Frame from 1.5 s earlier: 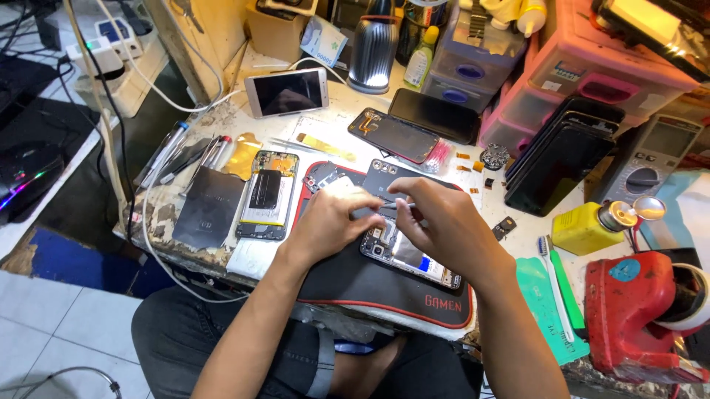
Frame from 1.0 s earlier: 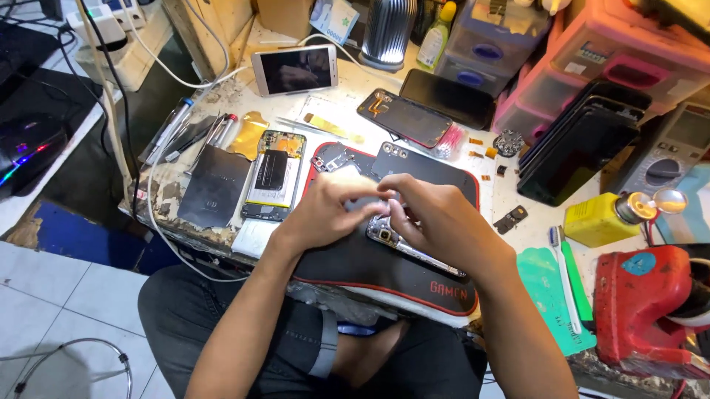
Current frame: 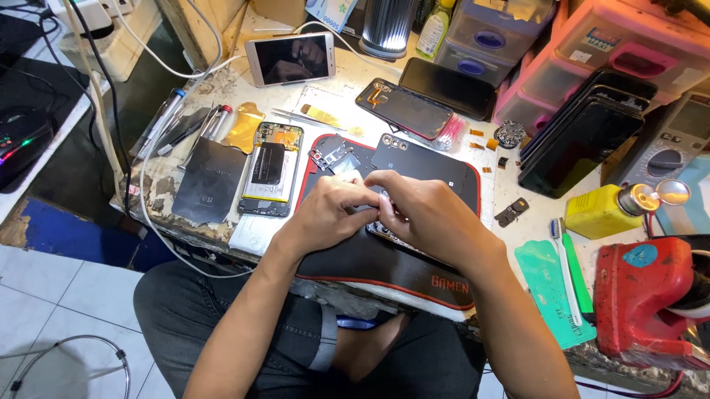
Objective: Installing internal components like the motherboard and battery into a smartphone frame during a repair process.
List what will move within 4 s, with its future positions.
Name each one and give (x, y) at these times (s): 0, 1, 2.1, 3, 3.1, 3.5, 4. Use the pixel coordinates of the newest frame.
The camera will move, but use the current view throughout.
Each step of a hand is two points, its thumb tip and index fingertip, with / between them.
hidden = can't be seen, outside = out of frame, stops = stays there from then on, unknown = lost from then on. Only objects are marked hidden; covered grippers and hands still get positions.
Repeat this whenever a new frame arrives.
left hand: (383, 213)/(390, 206) (382, 209)/(375, 217) (379, 216)/(383, 204) (376, 219)/(384, 221) (376, 220)/(384, 223) (380, 227)/(375, 221) (377, 224)/(370, 217)
right hand: (386, 200)/(367, 176) (385, 205)/(377, 192) (396, 204)/(382, 178) (383, 210)/(360, 181) (383, 210)/(359, 180) (380, 208)/(353, 181) (380, 210)/(360, 179)

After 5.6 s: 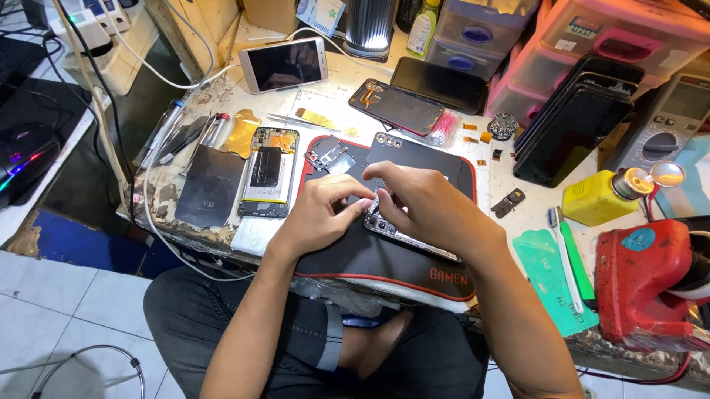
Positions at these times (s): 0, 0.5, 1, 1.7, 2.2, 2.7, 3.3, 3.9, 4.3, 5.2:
opened smartphone with blue battery tab: (412, 234) (412, 234) (412, 234) (412, 234) (412, 234) (412, 234) (412, 234) (412, 234) (428, 228) (417, 227)
precision screwdriver: (384, 198) (402, 180) (399, 199) (402, 179) (414, 179) (414, 177) (415, 176) (423, 174) (438, 196) (434, 190)
left hand: (366, 202)/(375, 201) (364, 201)/(369, 200) (356, 186)/(365, 189) (359, 192)/(365, 193) (366, 176)/(373, 169) (364, 182)/(369, 181) (366, 190)/(373, 186) (356, 179)/(359, 177) (365, 213)/(377, 198) (370, 239)/(369, 195)
right hand: (386, 192)/(365, 175) (412, 171)/(397, 157) (405, 190)/(392, 184) (413, 172)/(398, 163) (422, 172)/(408, 161) (421, 170)/(404, 158) (419, 169)/(402, 158) (440, 172)/(423, 160) (458, 201)/(450, 198) (416, 255)/(421, 206)

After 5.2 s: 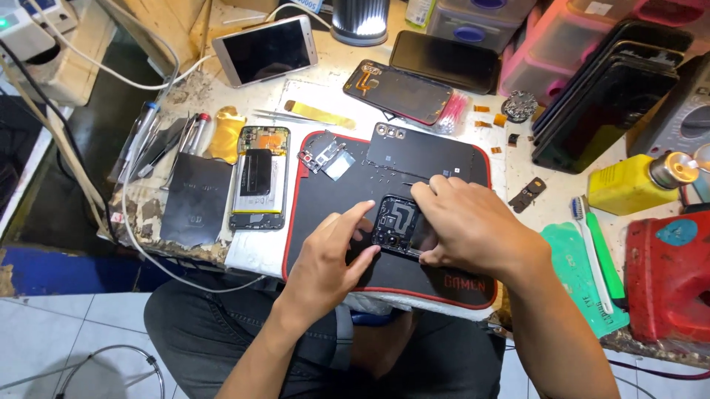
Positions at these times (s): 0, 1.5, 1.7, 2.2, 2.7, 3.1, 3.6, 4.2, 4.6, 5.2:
metal tweezers: (285, 115) (285, 115) (285, 115) (278, 115) (310, 197) (364, 189) (359, 189) (373, 170) (368, 162) (333, 189)
left hand: (374, 248)/(370, 201) (365, 244)/(369, 205) (359, 230)/(362, 206) (269, 119)/(268, 113) (328, 186)/(333, 177) (385, 206)/(388, 203) (375, 211)/(373, 211) (379, 209)/(371, 212) (372, 204)/(369, 213) (356, 209)/(362, 194)
right hand: (426, 258)/(429, 203) (423, 266)/(422, 199) (423, 268)/(422, 205) (419, 272)/(413, 216) (420, 268)/(414, 213) (421, 267)/(413, 213) (423, 269)/(410, 216) stops

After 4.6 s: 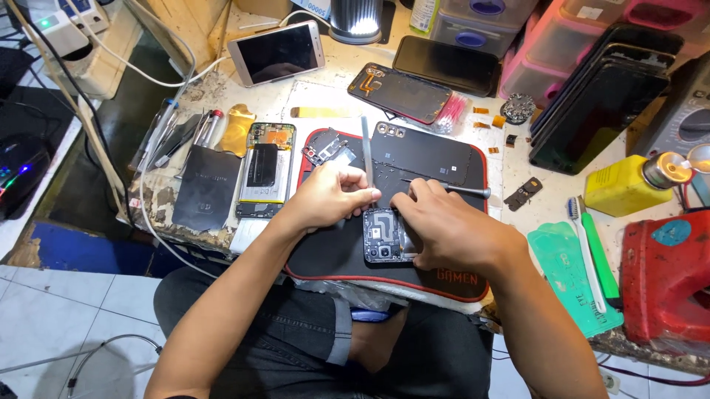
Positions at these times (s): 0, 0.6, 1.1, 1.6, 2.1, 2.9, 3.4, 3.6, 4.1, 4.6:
metal tweezers: (367, 155) (333, 180) (342, 174) (356, 176) (352, 166) (362, 164) (357, 169) (349, 169) (362, 169) (361, 167)
left hand: (371, 197)/(368, 206) (355, 200)/(361, 186) (361, 197)/(370, 192) (365, 196)/(371, 199) (365, 195)/(366, 200) (367, 191)/(369, 198) (361, 192)/(366, 197) (360, 193)/(369, 196) (362, 182)/(369, 186) (364, 183)/(370, 189)

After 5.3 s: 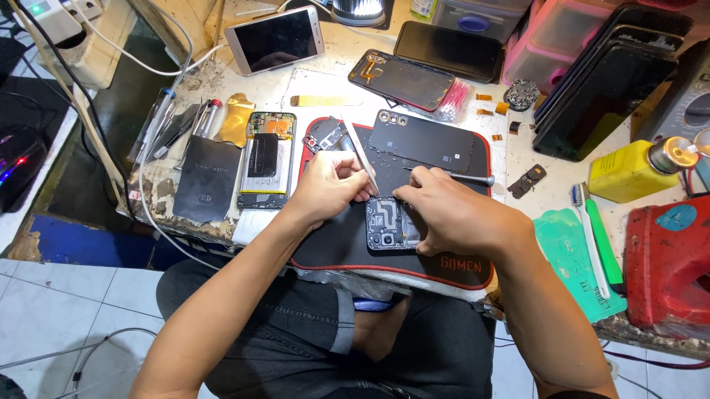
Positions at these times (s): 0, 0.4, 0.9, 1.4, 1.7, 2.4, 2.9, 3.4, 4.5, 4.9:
metal tweezers: (361, 156) (360, 156) (360, 157) (355, 154) (353, 154) (333, 147) (334, 147) (323, 133) (291, 125) (288, 123)
black motherboard cover with antenna traces: (386, 222) (386, 222) (386, 222) (386, 222) (386, 222) (386, 220) (395, 242) (421, 141) stops
left hand: (367, 177)/(373, 181) (367, 178)/(374, 180) (367, 178)/(374, 180) (364, 178)/(370, 181) (363, 177)/(371, 180) (344, 161)/(352, 164) (344, 162)/(353, 166) (328, 156)/(343, 149) (292, 150)/(280, 149) (314, 179)/(312, 168)
right hand: (420, 254)/(406, 208) (420, 255)/(406, 207) (422, 255)/(408, 206) (422, 254)/(401, 195) (426, 253)/(396, 190) (407, 232)/(393, 202) (416, 241)/(399, 240) (433, 147)/(435, 127) (417, 190)/(414, 162) (432, 267)/(436, 203)

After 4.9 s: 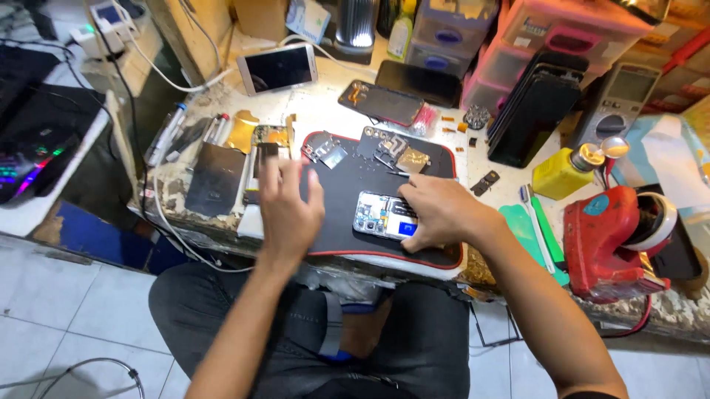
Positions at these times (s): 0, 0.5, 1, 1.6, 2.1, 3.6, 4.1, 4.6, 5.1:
opened smartphone with blue battery tab: (397, 218) (374, 231) (383, 242) (380, 241) (384, 242) (363, 202) stops
left hand: (312, 173)/(311, 164) (352, 236)/(368, 220) (374, 260)/(381, 241) (368, 258)/(377, 242) (370, 259)/(379, 245) (361, 192)/(364, 186) (361, 192)/(362, 190) stops
right hand: (408, 250)/(409, 200) (373, 246)/(398, 220) (378, 230)/(373, 227) (380, 230)/(375, 231) (387, 235)/(387, 234) (383, 176)/(380, 164) (380, 176)/(377, 166) (382, 177)/(379, 173) (384, 181)/(383, 178)

